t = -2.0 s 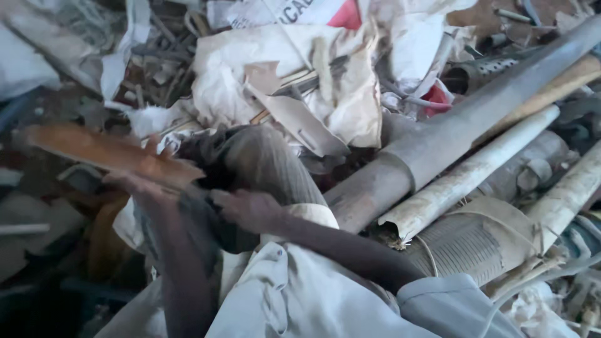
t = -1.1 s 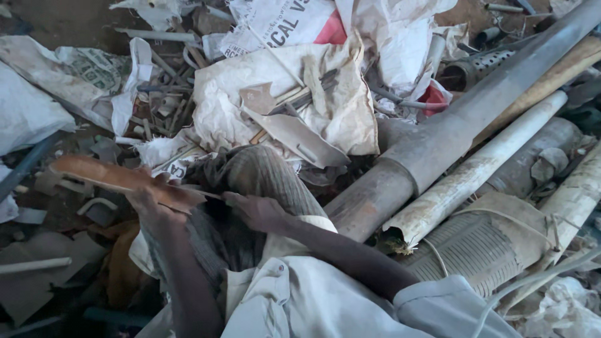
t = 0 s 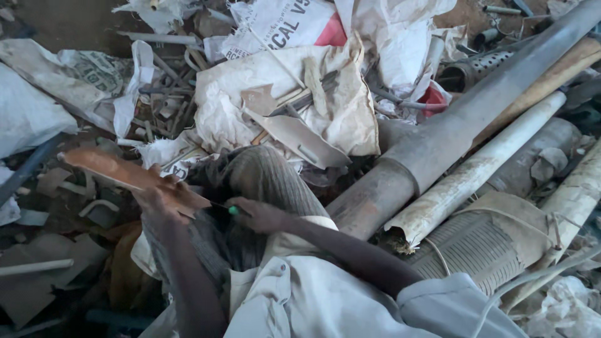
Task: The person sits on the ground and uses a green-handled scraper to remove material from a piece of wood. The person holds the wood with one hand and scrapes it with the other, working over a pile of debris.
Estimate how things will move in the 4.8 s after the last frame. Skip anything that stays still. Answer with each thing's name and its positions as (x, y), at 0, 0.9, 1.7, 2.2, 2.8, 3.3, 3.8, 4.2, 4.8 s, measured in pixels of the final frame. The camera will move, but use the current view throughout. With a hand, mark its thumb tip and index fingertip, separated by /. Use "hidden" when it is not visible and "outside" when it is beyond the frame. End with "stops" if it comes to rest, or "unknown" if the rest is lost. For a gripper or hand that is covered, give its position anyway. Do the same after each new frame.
green-handled scraper: (230, 209) (221, 220) (216, 224) (217, 218) (219, 210) (217, 216) (219, 222) (221, 220) (227, 207)
left hand: (149, 193)/(137, 173) (151, 188)/(136, 178) (148, 189)/(146, 172) (156, 184)/(139, 172) (157, 186)/(135, 182) (156, 186)/(133, 180) (154, 182)/(137, 175) (159, 181)/(150, 173) (165, 180)/(141, 178)
right hand: (234, 222)/(226, 206) (233, 231)/(224, 205) (230, 231)/(218, 209) (228, 229)/(217, 208) (230, 224)/(220, 204) (230, 233)/(218, 207) (224, 230)/(213, 207) (228, 231)/(216, 210) (236, 223)/(224, 202)

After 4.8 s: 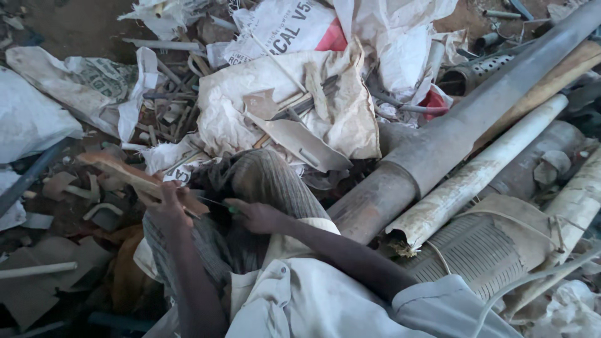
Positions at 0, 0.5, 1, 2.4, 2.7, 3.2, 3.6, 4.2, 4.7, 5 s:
green-handled scraper: (228, 207) (224, 207) (224, 228) (218, 201) (221, 220) (214, 204) (214, 209) (217, 224) (219, 212) (213, 219)
left hand: (167, 180)/(144, 179) (165, 185)/(140, 183) (156, 186)/(149, 178) (160, 188)/(134, 184) (145, 188)/(131, 181) (175, 187)/(146, 182) (157, 185)/(135, 176) (180, 189)/(149, 190) (171, 189)/(142, 177) (159, 181)/(149, 166)

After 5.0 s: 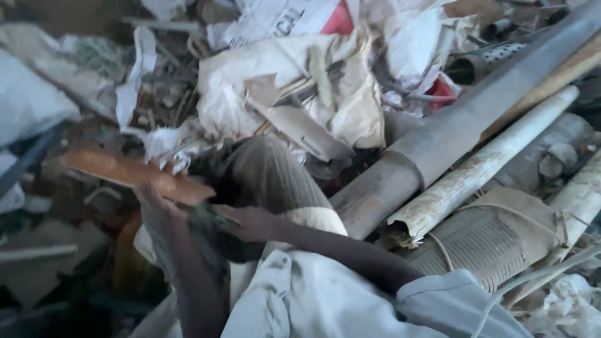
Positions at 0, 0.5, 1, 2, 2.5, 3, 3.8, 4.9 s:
orange-brown wood-like piece: (137, 175) (140, 176) (143, 174) (178, 167) stops
green-handled scraper: (215, 215) (222, 209) (221, 190) (213, 202) (212, 176) (212, 183) (212, 194) (213, 176)
left hand: (160, 176)/(150, 161) (161, 198)/(141, 165) (140, 184)/(137, 159) (148, 177)/(142, 163) (163, 170)/(146, 161) (155, 167)/(165, 162) (156, 167)/(158, 157) (157, 170)/(151, 159)
right hand: (229, 222)/(216, 199) (235, 209)/(216, 189) (239, 205)/(220, 184) (227, 208)/(205, 189) (234, 193)/(211, 172) (232, 197)/(208, 179) (228, 197)/(207, 179) (228, 187)/(215, 168)

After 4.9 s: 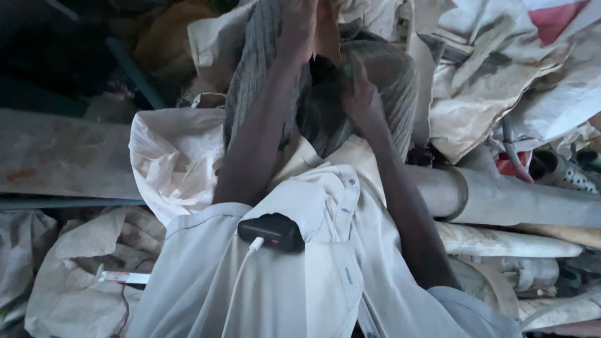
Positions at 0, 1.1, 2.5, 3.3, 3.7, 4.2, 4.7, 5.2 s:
orange-brown wood-like piece: (326, 23) (325, 24) (317, 30) (327, 31) outside outside outside outside
green-handled scraper: (347, 66) (347, 88) (348, 76) (356, 59) (350, 57) (341, 73) (333, 93) (338, 88)
left hand: (309, 3)/outside (311, 1)/outside (309, 21)/(304, 24) (310, 10)/(308, 3) (299, 1)/outside (315, 2)/outside (319, 7)/outside (347, 32)/(347, 20)
right hand: (347, 89)/(356, 62) (344, 104)/(352, 69) (351, 90)/(353, 60) (352, 83)/(365, 53) (341, 92)/(358, 60) (342, 96)/(352, 63) (339, 107)/(345, 81) (308, 104)/(312, 79)

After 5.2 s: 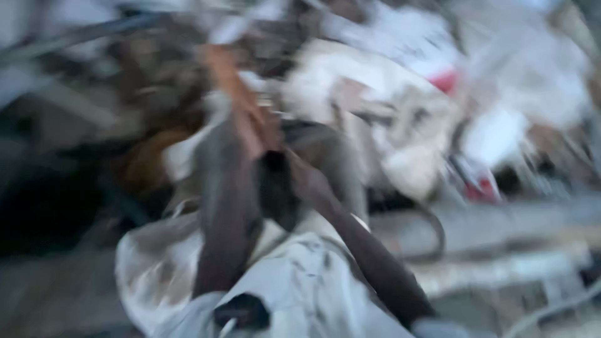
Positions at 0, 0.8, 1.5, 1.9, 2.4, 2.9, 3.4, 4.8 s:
orange-brown wood-like piece: (242, 99) (277, 92) (290, 90) (281, 89) (279, 86) (277, 89) (278, 98) (293, 98)
green-handled scraper: (312, 156) (315, 149) (297, 149) (294, 148) (303, 142) (316, 133) (306, 135) (318, 149)
left hand: (306, 116)/(306, 106) (292, 106)/(281, 92) (314, 120)/(284, 90) (282, 97)/(283, 90) (281, 95)/(283, 86) (297, 115)/(284, 94) (292, 109)/(282, 93) (278, 91)/(270, 75)
right hand: (293, 174)/(291, 153) (321, 167)/(317, 142) (310, 172)/(305, 147) (308, 163)/(306, 137) (309, 160)/(310, 135) (315, 157)/(318, 132) (309, 156)/(312, 131) (328, 166)/(326, 147)

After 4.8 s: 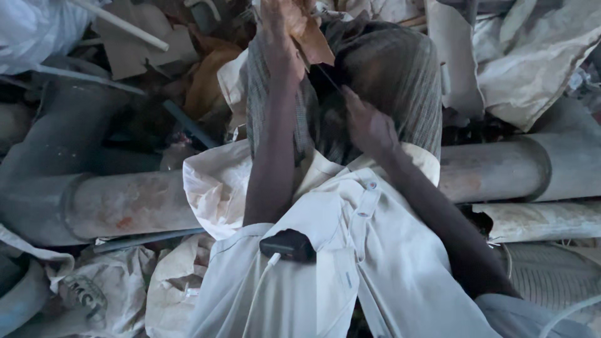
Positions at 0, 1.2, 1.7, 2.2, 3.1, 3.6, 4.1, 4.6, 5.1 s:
orange-brown wood-like piece: (300, 26) (292, 27) (294, 29) (298, 31) (260, 4) (265, 15) (263, 8) (260, 12) (254, 13)
green-handled scraper: (338, 88) hidden hidden (341, 82) (340, 72) (334, 85) (328, 95) (324, 96) (331, 92)
left hand: (280, 21)/(267, 0) (265, 8)/outside (266, 19)/outside (267, 26)/(273, 7) (274, 33)/(270, 11) (252, 23)/(269, 12) (303, 42)/(260, 3) (304, 43)/(257, 5) (281, 38)/(250, 7)
right hand: (352, 108)/(348, 85) (360, 97)/(350, 77) (354, 97)/(345, 74) (354, 107)/(350, 83) (361, 109)/(349, 78) (354, 109)/(342, 84) (350, 116)/(341, 92) (347, 119)/(338, 97) (342, 117)/(330, 91)

